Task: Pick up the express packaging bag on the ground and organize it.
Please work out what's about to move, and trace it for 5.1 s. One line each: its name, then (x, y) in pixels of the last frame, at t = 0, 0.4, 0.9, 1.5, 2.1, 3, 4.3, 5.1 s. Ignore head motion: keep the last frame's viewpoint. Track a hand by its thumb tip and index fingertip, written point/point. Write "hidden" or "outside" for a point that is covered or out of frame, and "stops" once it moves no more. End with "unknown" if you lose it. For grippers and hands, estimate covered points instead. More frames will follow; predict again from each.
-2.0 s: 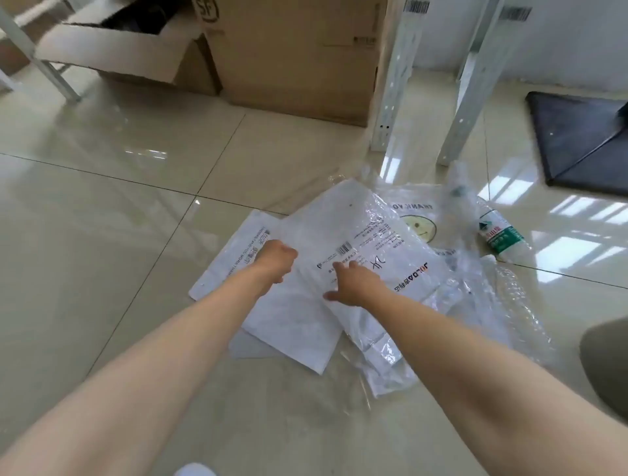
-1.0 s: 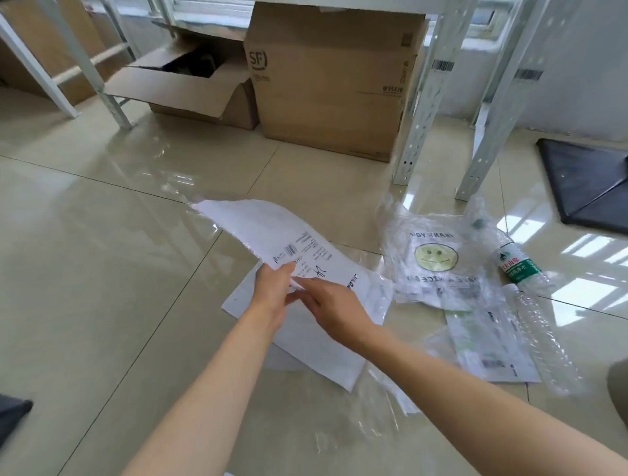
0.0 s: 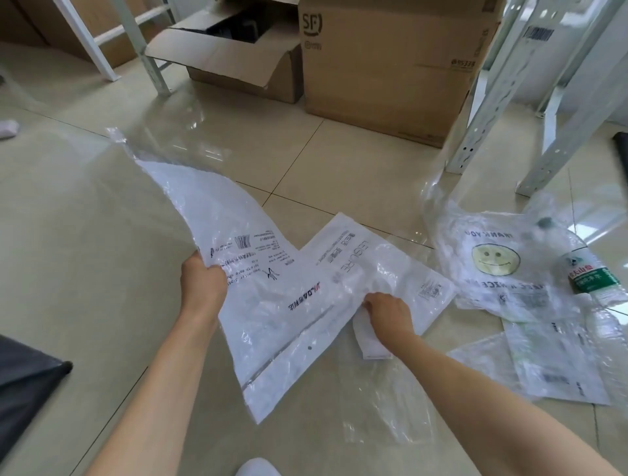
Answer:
white packaging bag with red and black logo: (260, 280) (240, 248) (302, 359) (200, 178) (246, 419) (306, 399) (283, 408) (303, 384)
white LEISURE WEAR bag: (383, 280) (408, 238) (293, 233) (264, 249) (244, 247) (267, 259) (295, 315) (320, 305)
clear bag with barcode label: (386, 398) (386, 398) (386, 398) (386, 398) (386, 398) (386, 398) (275, 271) (297, 244)
frosted flat plastic bag: (351, 294) (351, 294) (351, 294) (351, 294) (351, 294) (351, 294) (351, 294) (367, 250)
left hand: (214, 273)/(225, 243) (192, 248)/(202, 219) (277, 246)/(283, 245) (235, 245)/(241, 250) (219, 261)/(227, 249) (256, 241)/(271, 262) (266, 256)/(277, 261) (288, 233)/(293, 239)
right hand: (373, 301)/(368, 307) (407, 246)/(400, 260) (296, 283)/(284, 271) (384, 354)/(378, 349) (334, 278)/(326, 294) (272, 309)/(249, 268) (305, 295)/(294, 280) (368, 250)/(364, 253)

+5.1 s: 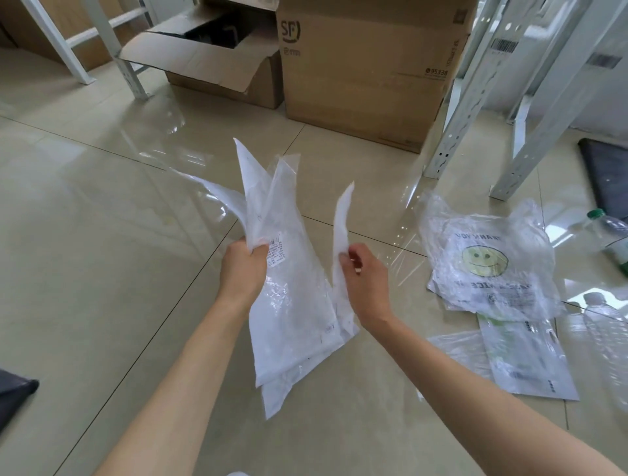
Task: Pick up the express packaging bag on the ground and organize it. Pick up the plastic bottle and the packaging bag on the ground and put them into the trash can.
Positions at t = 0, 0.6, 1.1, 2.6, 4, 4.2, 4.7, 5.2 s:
white packaging bag with red and black logo: (280, 393) (353, 356) (385, 369) (395, 348) (369, 353) (377, 355) (394, 367) (416, 362)
white LEISURE WEAR bag: (286, 314) (363, 306) (396, 319) (404, 315) (374, 323) (381, 327) (392, 337) (427, 337)
clear bag with barcode label: (278, 250) (460, 152) (555, 170) (467, 145) (418, 156) (427, 158) hidden hidden
frosted flat plastic bag: (342, 255) (453, 243) (528, 268) (479, 199) (434, 180) (443, 182) hidden hidden
crumpled thin translucent bag: (458, 355) (458, 355) (481, 342) (431, 251) hidden hidden hidden hidden
smiley face plastic bag: (484, 261) (484, 261) (484, 261) (476, 242) (380, 233) (386, 235) (407, 242) (441, 247)
small white pouch: hidden hidden hidden (454, 280) (448, 247) (436, 228) (394, 241) (431, 250)
white pouch with green print: (527, 356) (527, 356) (527, 356) (527, 356) (527, 356) (527, 356) (527, 356) (520, 330)
left hand: (265, 240)/(269, 246) (342, 219)/(352, 218) (379, 229)/(390, 233) (369, 223)/(381, 231) (342, 231)/(347, 236) (349, 235)/(355, 237) (377, 236)/(383, 240) (413, 235)/(418, 243)
right hand: (346, 255)/(342, 258) (418, 325)/(430, 306) (481, 342)/(477, 348) (473, 251)/(463, 252) (458, 281)/(453, 280) (438, 254)/(432, 253) (413, 267)/(397, 261) (492, 327)/(509, 313)

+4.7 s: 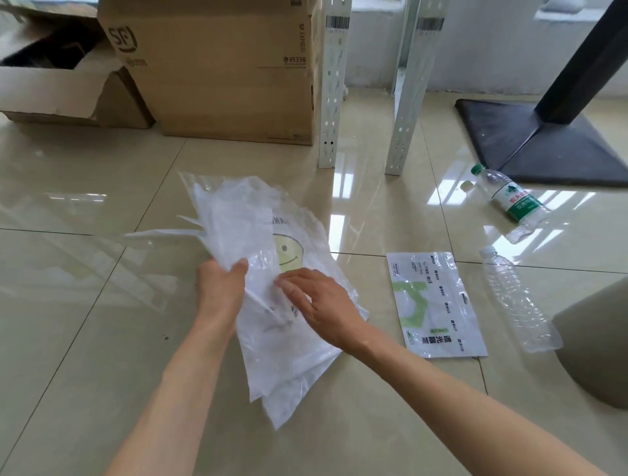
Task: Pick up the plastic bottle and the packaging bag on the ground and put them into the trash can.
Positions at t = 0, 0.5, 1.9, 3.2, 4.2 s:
white packaging bag with red and black logo: (285, 404) (311, 387) (413, 365) (426, 308) (451, 276)
white LEISURE WEAR bag: (280, 368) (321, 354) (428, 326) (458, 288) (477, 259)
smiley face plastic bag: (283, 253) (326, 247) (455, 237) (476, 201) (488, 186)
small white pouch: (257, 260) (302, 258) hidden hidden hidden
white pouch with green print: (435, 303) (433, 301) (398, 238) (417, 216) (430, 224)
clear unlabelled plastic bottle: (520, 301) (520, 301) (505, 282) (458, 217) (471, 193)
water bottle with green cap and label: (512, 199) (512, 199) (512, 199) (512, 199) (501, 209)
left hand: (244, 257)/(248, 261) (286, 245)/(291, 253) (392, 228)/(388, 209) (468, 192)/(421, 180) (478, 172)/(436, 163)
right hand: (287, 282)/(275, 277) (405, 308)/(418, 289) (505, 302)/(525, 285) (483, 211)/(479, 206) (499, 210)/(525, 207)

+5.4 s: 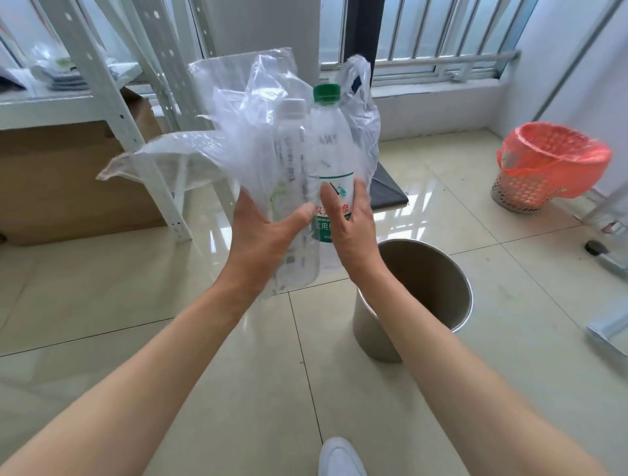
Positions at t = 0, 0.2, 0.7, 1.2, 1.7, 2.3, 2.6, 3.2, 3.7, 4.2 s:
smiley face plastic bag: (360, 118) (458, 103) (484, 208) hidden hidden hidden hidden hidden hidden hidden
clear unlabelled plastic bottle: (293, 191) (372, 173) (428, 242) hidden hidden hidden hidden hidden hidden hidden
water bottle with green cap and label: (332, 177) (413, 168) (459, 233) (438, 305) (424, 319) (459, 295) stops
left hand: (312, 206)/(290, 176) (394, 201)/(360, 158) (458, 233)/(428, 208) (435, 284)/(410, 251) (390, 288)/(388, 280) (407, 318)/(380, 315) (344, 246)/(343, 278) (421, 312)/(409, 299) (384, 326)/(384, 315) (391, 303)/(379, 302)
right hand: (320, 185)/(332, 178) (404, 180)/(406, 176) (447, 239)/(455, 241) (423, 284)/(439, 261) (434, 296)/(434, 293) (436, 237)/(444, 222) (428, 242)/(436, 242) (428, 273)/(416, 270) (415, 310)/(403, 299) (414, 314)/(403, 304)

